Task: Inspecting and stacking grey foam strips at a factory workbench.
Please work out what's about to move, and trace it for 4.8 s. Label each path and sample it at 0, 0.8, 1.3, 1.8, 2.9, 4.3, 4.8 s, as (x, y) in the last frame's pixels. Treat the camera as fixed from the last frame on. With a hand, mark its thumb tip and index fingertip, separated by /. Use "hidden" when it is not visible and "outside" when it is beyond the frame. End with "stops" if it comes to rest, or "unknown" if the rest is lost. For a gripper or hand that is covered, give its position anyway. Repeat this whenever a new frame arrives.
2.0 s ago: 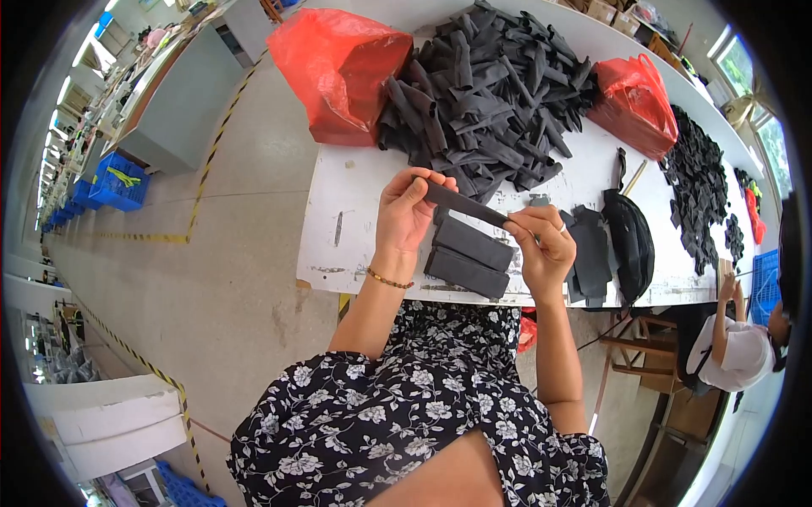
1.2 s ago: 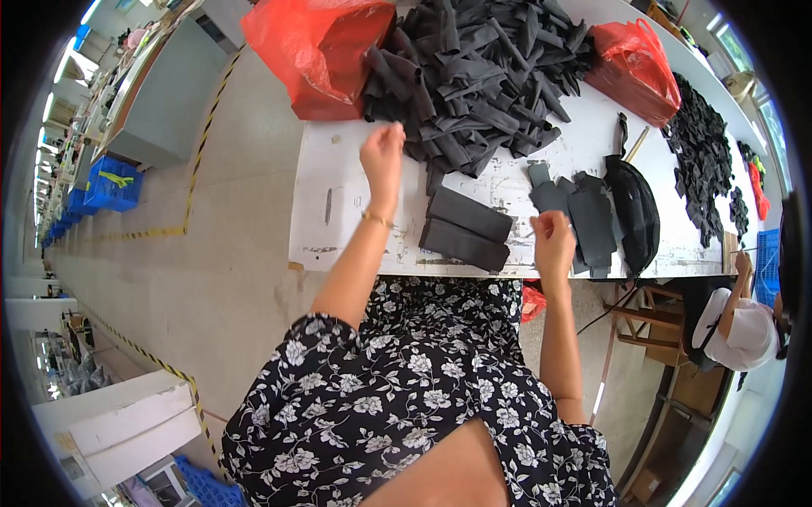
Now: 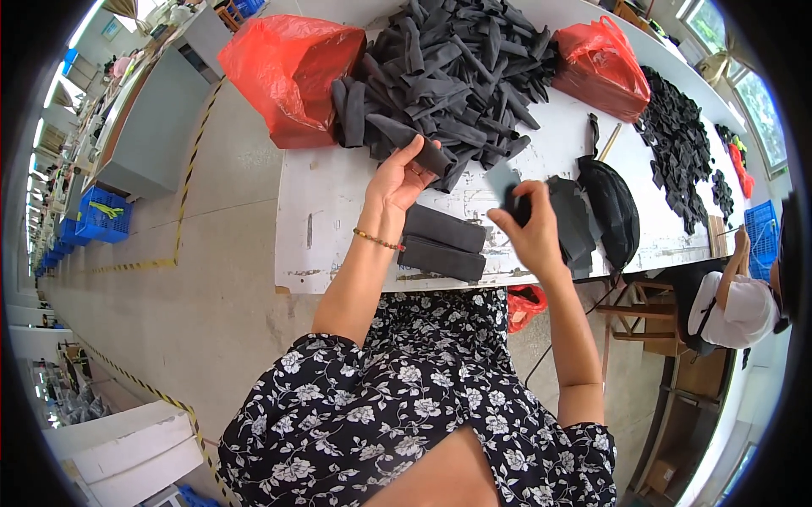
grey foam strip sleeve: (410, 142) (426, 158) (399, 151) (411, 155) (422, 167) (433, 220) (448, 229)
flat dark insert strip: (510, 193) (473, 183) (464, 196) (466, 194) hidden hidden hidden
left hand: (418, 139)/(416, 138) (432, 153)/(434, 148) (440, 153)/(456, 148) (453, 161)/(474, 161) (433, 149)/(455, 147) (390, 193)/(393, 187) (344, 125)/(336, 125)
right hand: (499, 208)/(518, 193) (482, 197)/(483, 175) (468, 219)/(478, 186) (466, 209)/(473, 195) (477, 201)/(479, 198) (477, 221)/(482, 223) (506, 242)/(516, 237)

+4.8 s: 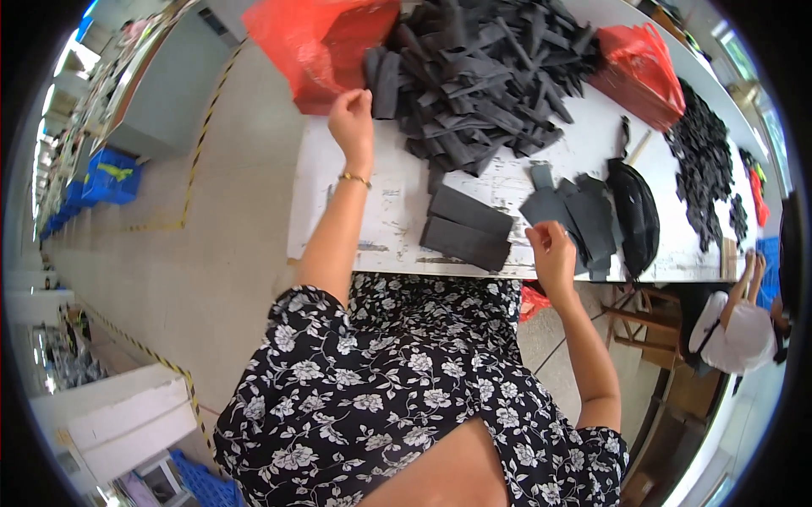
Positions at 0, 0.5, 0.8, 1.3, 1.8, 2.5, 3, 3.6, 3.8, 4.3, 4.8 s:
grey foam strip sleeve: (387, 85) (388, 87) (401, 109) (421, 141) (438, 139) (454, 143) (453, 135) (443, 141) (439, 142) (430, 143) (453, 156)
flat dark insert strip: (543, 213) (539, 216) (536, 213) (538, 211) (516, 199) (506, 174) (507, 175) (504, 197) (495, 203) (492, 186) hidden
left hand: (371, 95)/(362, 94) (378, 86)/(388, 88) (392, 107)/(404, 110) (420, 136)/(433, 139) (444, 133)/(449, 135) (466, 142)/(464, 131) (467, 140)/(461, 126) (489, 161)/(474, 127) (491, 158)/(507, 155) (475, 146)/(494, 144) (461, 139)/(485, 135)
right hand: (529, 233)/(539, 229) (527, 237)/(544, 218) (534, 237)/(540, 222) (542, 232)/(541, 226) (510, 220)/(530, 208) (518, 189)/(519, 169) (521, 191)/(521, 168) (495, 206)/(516, 176) (485, 207)/(501, 184) (495, 205)/(504, 187) (500, 201)/(508, 196)

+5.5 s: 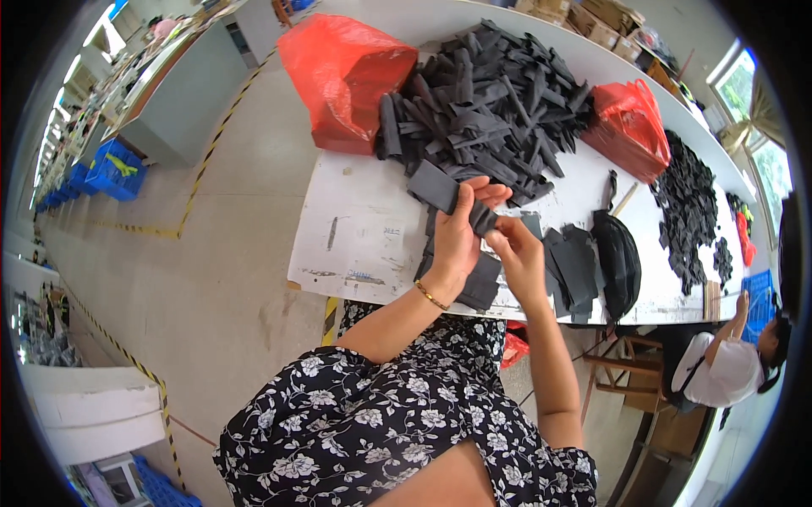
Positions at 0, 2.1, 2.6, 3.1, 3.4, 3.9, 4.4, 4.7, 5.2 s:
grey foam strip sleeve: (450, 196) (469, 255) (469, 255) (469, 255) (469, 255) (469, 255) hidden hidden hidden
grey foam strip sleeve: (390, 124) (384, 119) (400, 147) (427, 176) (443, 183) (460, 192) (430, 176) (434, 183) (428, 189)
flat dark insert strip: hidden (525, 264) (523, 269) (509, 235) (498, 230) (502, 219) (486, 233) stops
left hand: (463, 184)/(485, 181) (390, 127)/(373, 130) (394, 142)/(398, 145) (425, 175)/(434, 173) (440, 181)/(447, 176) (464, 198)/(465, 184) (468, 187)/(486, 190) (473, 197)/(495, 203) (463, 194)/(482, 196)
right hand: (488, 234)/(492, 231) (529, 275)/(544, 270) (535, 283)/(535, 284) (501, 252)/(522, 240) (493, 244)/(506, 220) (506, 231)/(512, 216) (486, 257)/(503, 230) (474, 243)/(486, 223) (486, 248)/(493, 235)

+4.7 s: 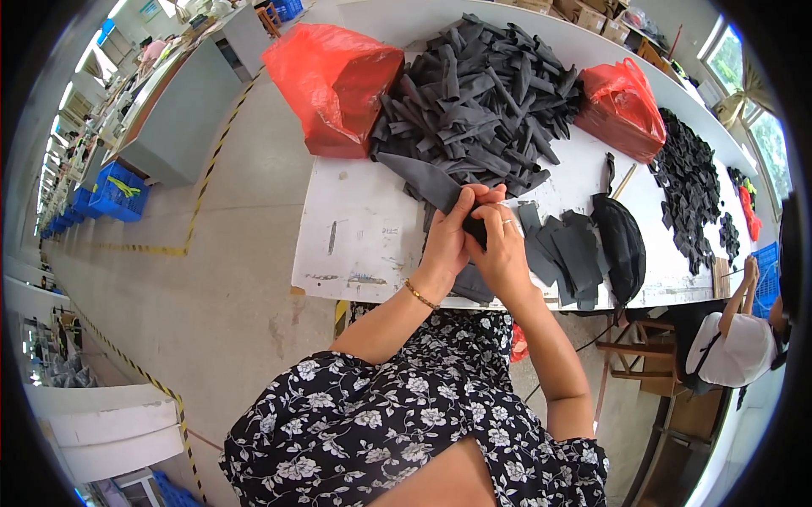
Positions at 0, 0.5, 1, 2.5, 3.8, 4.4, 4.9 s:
grey foam strip sleeve: (424, 180) (417, 186) (441, 195) (447, 200) (468, 243) (465, 249) (465, 249)
left hand: (463, 190)/(486, 194) (454, 188)/(474, 189) (466, 185)/(487, 185) (434, 187)/(452, 166) (435, 213)/(436, 214) (446, 157)/(437, 156) (441, 149)/(428, 155)
right hand: (469, 236)/(479, 215) (482, 240)/(487, 226) (494, 236)/(497, 230) (494, 214)/(500, 213) (505, 241)/(507, 249) (533, 276)/(545, 258) (528, 271)/(529, 264)

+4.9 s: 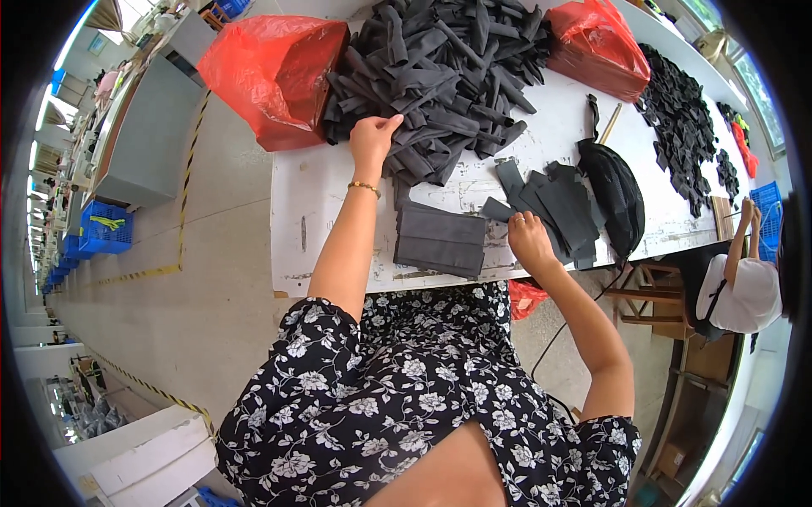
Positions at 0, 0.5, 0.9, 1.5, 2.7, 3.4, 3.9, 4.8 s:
grey foam strip sleeve: hidden (400, 144) (366, 145) (368, 153) (396, 162) (359, 151) (353, 161) (389, 167)
flat dark insert strip: (505, 213) (520, 171) (471, 194) (421, 186) (440, 175) (434, 178) (444, 196) hidden
left hand: (400, 116)/(388, 125) (396, 143)/(398, 138) (377, 163)/(371, 143) (389, 155)/(388, 142) (381, 147)/(403, 149) (384, 154)/(389, 138) (394, 153)/(420, 144) (383, 147)/(412, 132)
right hand: (517, 231)/(517, 224) (521, 193)/(531, 184) (470, 216)/(481, 185) (428, 210)/(427, 178) (461, 186)/(453, 167) (437, 193)/(438, 159) (454, 220)/(459, 200) (456, 200)/(456, 194)

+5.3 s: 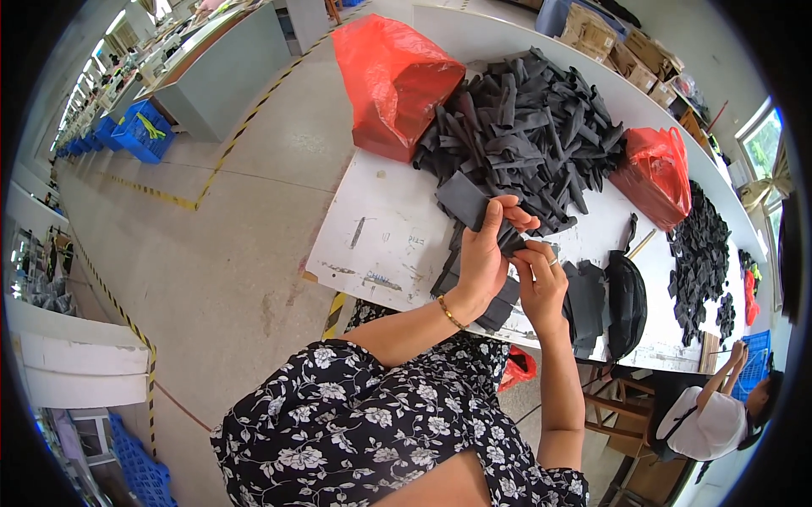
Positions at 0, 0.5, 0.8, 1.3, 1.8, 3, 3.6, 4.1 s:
grey foam strip sleeve: (477, 212) (476, 214) (472, 211) (484, 217) (503, 232) (498, 216) (489, 277) (487, 278)
left hand: (491, 201)/(516, 202) (491, 204)/(515, 204) (482, 195)/(508, 193) (477, 189)/(501, 186) (464, 193)/(475, 188) (490, 215)/(492, 224) (459, 257)/(455, 259) (453, 222)/(449, 222)

